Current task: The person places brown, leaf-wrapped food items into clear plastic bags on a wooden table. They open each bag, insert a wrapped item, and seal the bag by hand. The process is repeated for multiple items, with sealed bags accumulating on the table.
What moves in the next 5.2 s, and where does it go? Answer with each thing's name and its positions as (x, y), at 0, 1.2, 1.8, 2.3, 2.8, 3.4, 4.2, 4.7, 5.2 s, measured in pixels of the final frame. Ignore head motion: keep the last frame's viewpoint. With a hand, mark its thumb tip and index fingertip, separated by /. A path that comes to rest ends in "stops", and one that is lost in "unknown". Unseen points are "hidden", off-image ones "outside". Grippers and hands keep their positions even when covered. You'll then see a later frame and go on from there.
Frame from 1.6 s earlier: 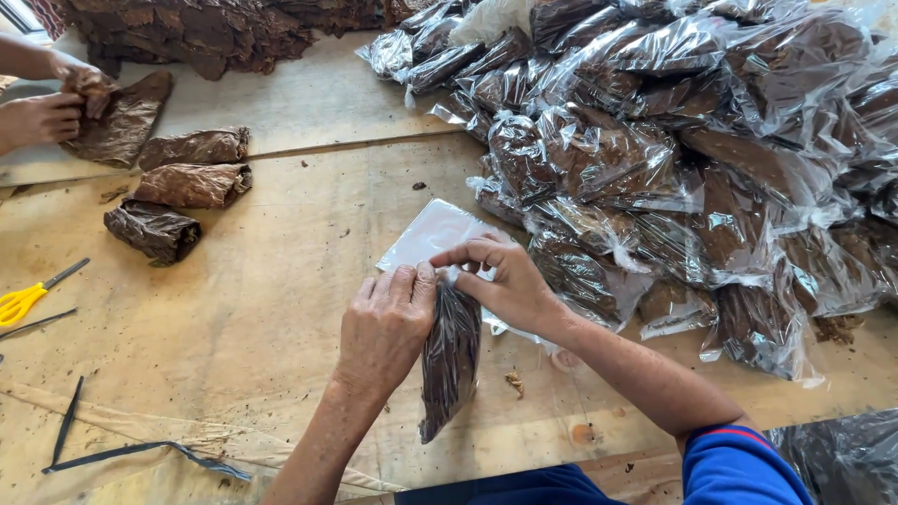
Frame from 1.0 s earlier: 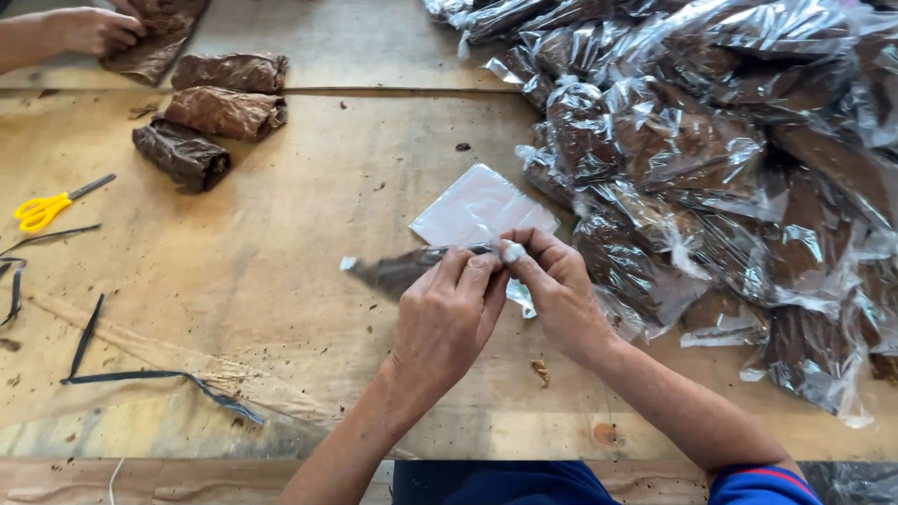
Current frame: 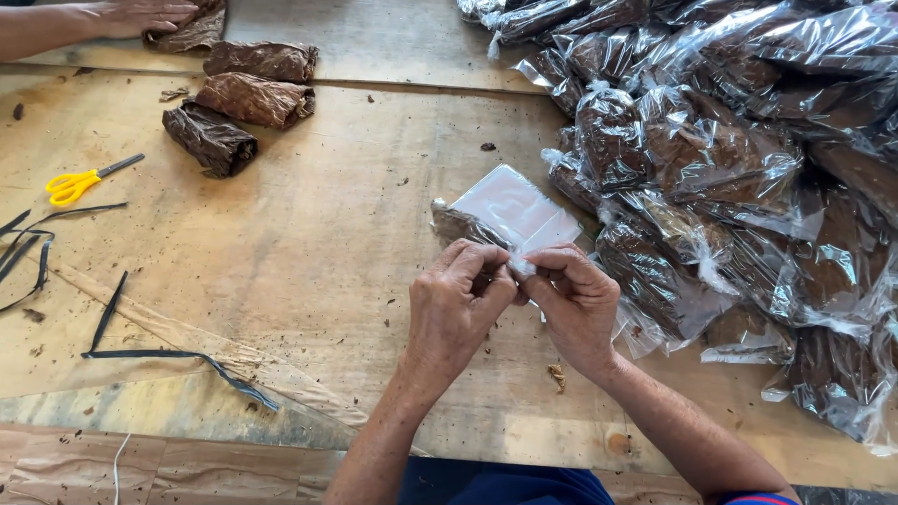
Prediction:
brown leaf bundle in knotted clear bag: (470, 234) (517, 247) (498, 279) hidden hidden hidden hidden hidden hidden
clear plastic bag: (515, 213) (515, 213) (515, 213) (515, 213) (515, 213) (492, 231) (494, 231) (487, 235) (375, 181)
left hand: (506, 269)/(508, 262) (512, 262)/(518, 253) (442, 263)/(428, 275) (398, 374)/(394, 354) (442, 444)/(440, 428) (432, 474)/(430, 466) (403, 392)/(402, 357) (439, 252)/(421, 246) (296, 152)/(297, 140)
right hand: (516, 269)/(522, 263) (525, 272)/(532, 259) (502, 309)/(511, 261) unknown

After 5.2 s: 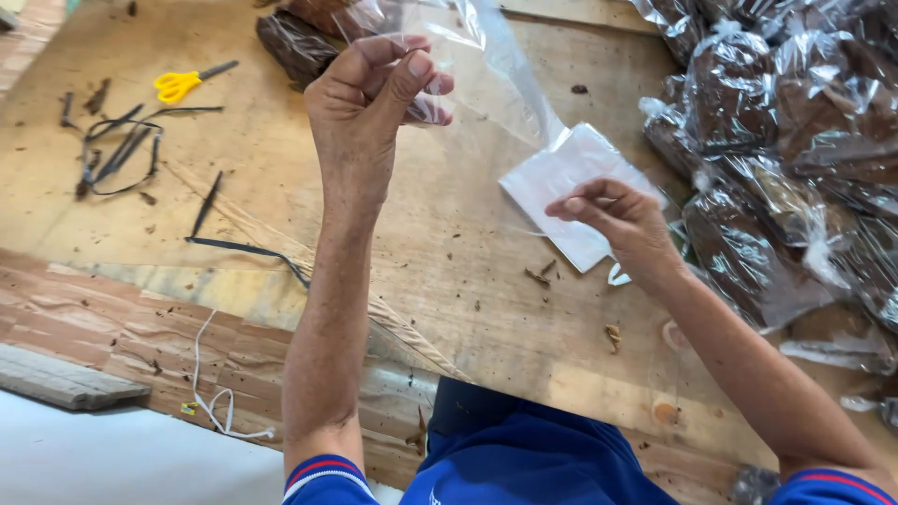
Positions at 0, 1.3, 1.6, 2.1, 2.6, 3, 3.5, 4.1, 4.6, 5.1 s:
clear plastic bag: (484, 105) (516, 223) (519, 223) (548, 210) (455, 214) (541, 205) (567, 227) (569, 215) (575, 212) (601, 229)
dark brown leaf bundle: (297, 46) (297, 46) (297, 46) (297, 46) (297, 46) (297, 46) (297, 46) (313, 66) (422, 219) (422, 219)
reddish tan leaf bundle: (323, 11) (323, 11) (323, 11) (323, 11) (323, 11) (323, 11) (323, 11) (323, 11) (323, 11) (362, 32)
left hand: (424, 58)/(423, 47) (490, 208)/(491, 195) (499, 172)/(495, 171) (521, 146)/(506, 125) (585, 225)/(576, 214) (535, 217)/(528, 215) (367, 120)/(369, 107) (348, 137)/(349, 119) (392, 113)/(404, 120) (337, 93)/(351, 78)
right hand: (568, 208)/(566, 204) (597, 150)/(617, 138) (607, 169)/(613, 159) (610, 192)/(608, 188) (594, 221)/(588, 215) (639, 192)/(630, 197) (671, 224)/(666, 215) (660, 214)/(654, 208) (679, 208)/(675, 203) (706, 217)/(703, 208)

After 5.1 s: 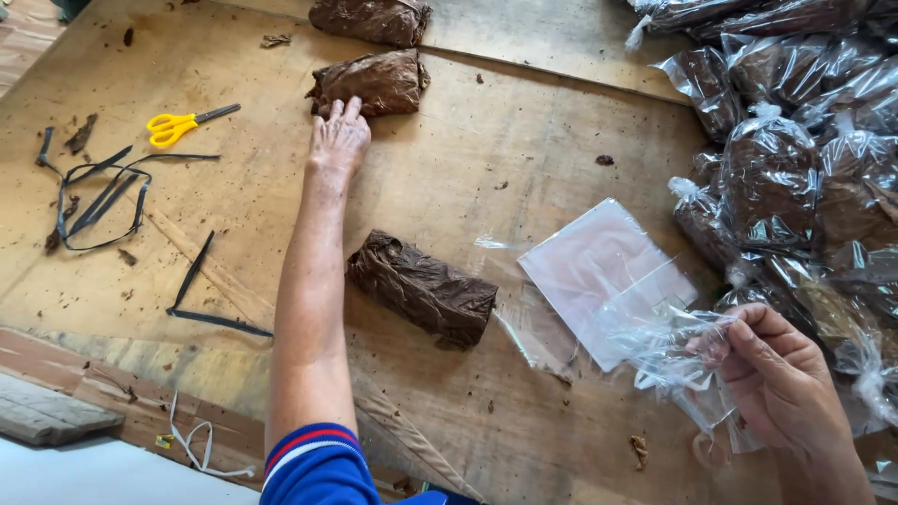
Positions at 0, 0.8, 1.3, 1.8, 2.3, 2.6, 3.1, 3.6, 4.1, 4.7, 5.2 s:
clear plastic bag: (617, 323) (615, 323) (640, 359) (613, 329) (665, 388) (674, 379) (846, 203) (612, 288) (610, 288) (624, 364) (624, 364)
reddish tan leaf bundle: (369, 84) (357, 225) stops
speckled brown leaf bundle: (370, 18) (370, 18) (368, 5) (436, 125) (477, 188) (474, 186) (415, 229) (495, 422) (460, 493) outside outside
left hand: (338, 143)/(354, 127) (338, 159)/(346, 145) (399, 66)/(398, 47) (451, 179)/(456, 179) (449, 178)/(482, 134) (455, 170)/(462, 151) (435, 222)/(400, 161) (503, 410)/(462, 326) (456, 441)/(430, 394) outside/(547, 453) outside
right hand: (737, 332)/(734, 322) (735, 347)/(733, 343) (757, 356)/(743, 352) (737, 349)/(729, 349) (806, 439)/(793, 426) (817, 406)/(813, 409) (851, 285)/(875, 268) (607, 295)/(605, 287) (613, 311)/(607, 313) outside/(616, 502) outside

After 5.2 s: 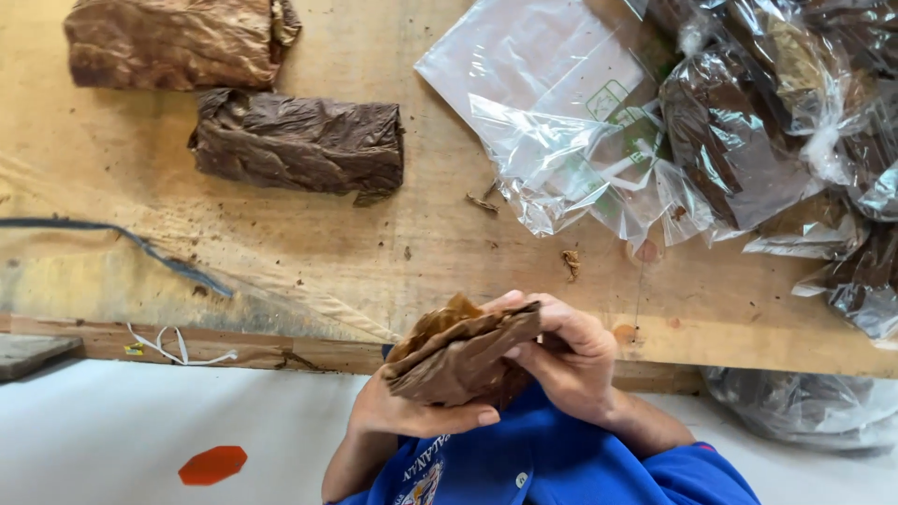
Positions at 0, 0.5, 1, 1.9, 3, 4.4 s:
clear plastic bag: (575, 166) (575, 166) (575, 154) (568, 165) (597, 180) (589, 185)
speckled brown leaf bundle: (463, 358) (380, 305) (470, 294) (534, 343) (555, 340) (548, 308)
left hand: (498, 413)/(509, 318) (401, 334)/(376, 298) (471, 330)/(448, 287) (536, 321)/(530, 289) (558, 318)/(570, 272) (537, 296)/(549, 257)
right hand: (512, 345)/(515, 332) (542, 253)/(543, 234) (539, 204)/(535, 198) (540, 245)/(477, 235) (559, 292)/(530, 292) (635, 281)/(634, 264)

